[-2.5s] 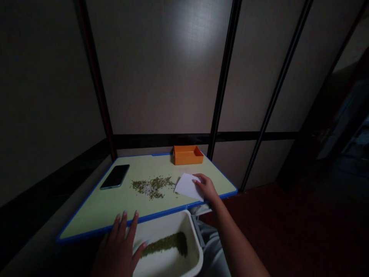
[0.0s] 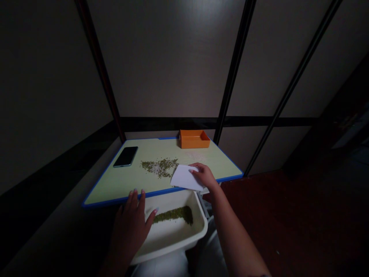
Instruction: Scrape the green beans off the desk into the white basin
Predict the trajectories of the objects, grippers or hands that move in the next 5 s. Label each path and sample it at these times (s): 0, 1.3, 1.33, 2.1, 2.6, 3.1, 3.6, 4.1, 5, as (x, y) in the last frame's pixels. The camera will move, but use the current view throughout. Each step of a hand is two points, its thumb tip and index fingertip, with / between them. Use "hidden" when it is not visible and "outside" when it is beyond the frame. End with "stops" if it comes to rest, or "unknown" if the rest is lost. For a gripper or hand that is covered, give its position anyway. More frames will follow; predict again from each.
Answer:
white paper card: (187, 177) (196, 168) (196, 167) (195, 168) (193, 167) (191, 169) (185, 173) (183, 176) (196, 166)
right hand: (191, 171)/(189, 167) (201, 162)/(202, 160) (201, 162)/(201, 161) (199, 162)/(200, 161) (197, 162)/(198, 160) (195, 164)/(194, 161) (188, 167)/(187, 164) (186, 170)/(184, 167) (200, 160)/(202, 161)

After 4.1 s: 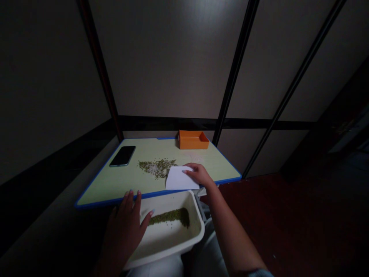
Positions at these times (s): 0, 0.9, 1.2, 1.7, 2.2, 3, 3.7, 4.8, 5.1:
white paper card: (181, 178) (194, 167) (193, 168) (193, 169) (191, 169) (188, 170) (193, 167) (200, 166) (199, 168)
right hand: (184, 171)/(182, 168) (199, 162)/(200, 162) (198, 162)/(199, 162) (198, 163)/(199, 163) (196, 164)/(198, 163) (192, 164)/(194, 164) (200, 162)/(201, 163) (208, 162)/(209, 163) (205, 163)/(207, 165)

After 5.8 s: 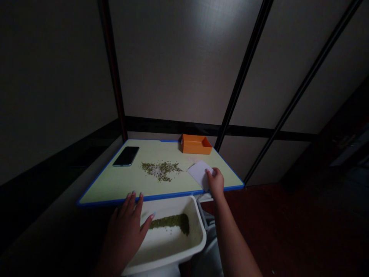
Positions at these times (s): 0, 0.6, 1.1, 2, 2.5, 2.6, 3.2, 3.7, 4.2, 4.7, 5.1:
white paper card: (200, 174) (200, 174) (198, 174) (204, 168) (189, 175) (188, 175) (192, 164) (198, 163) (191, 163) (185, 162) (184, 165)
right hand: (208, 170)/(209, 170) (207, 169)/(208, 170) (205, 169)/(206, 170) (213, 166)/(214, 168) (197, 182)/(193, 180) (196, 183)/(191, 180) (196, 168)/(193, 167) (205, 163)/(205, 161) (197, 160)/(197, 157) (192, 159)/(191, 155) (190, 161)/(188, 157)

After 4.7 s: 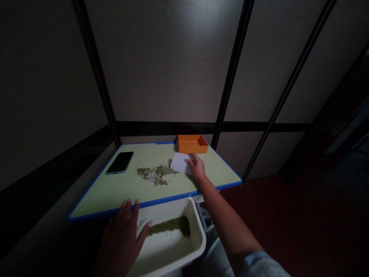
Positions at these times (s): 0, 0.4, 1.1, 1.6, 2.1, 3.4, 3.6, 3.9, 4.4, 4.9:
white paper card: (182, 163) (180, 167) (179, 169) (181, 169) (189, 167) (194, 174) (194, 174) (194, 175) (192, 178) (197, 171)
right hand: (188, 160)/(187, 156) (186, 162)/(184, 158) (185, 163)/(184, 160) (186, 163)/(186, 160) (195, 162)/(196, 160) (199, 168)/(198, 165) (199, 169)/(198, 165) (199, 169)/(199, 166) (196, 171)/(196, 168) (203, 165)/(203, 163)

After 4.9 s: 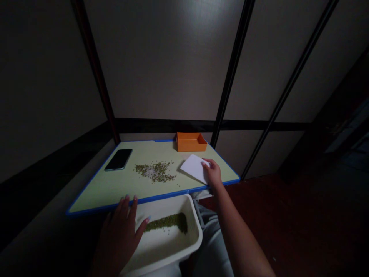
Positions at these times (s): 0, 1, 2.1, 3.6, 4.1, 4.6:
white paper card: (195, 168) (195, 169) (196, 168) (196, 166) (192, 166) (189, 158)
right hand: (202, 163)/(202, 161) (201, 163)/(201, 160) (203, 163)/(203, 161) (203, 171)/(202, 170) (197, 171)/(192, 169) (197, 158)/(196, 154)

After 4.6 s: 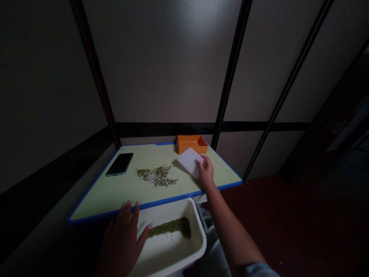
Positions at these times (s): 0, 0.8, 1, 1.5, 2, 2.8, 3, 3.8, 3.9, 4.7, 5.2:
white paper card: (191, 162) (184, 174) (183, 174) (185, 175) (188, 176) (194, 177) (195, 176) (189, 178) stops
right hand: (199, 161)/(198, 157) (189, 168)/(188, 162) stops

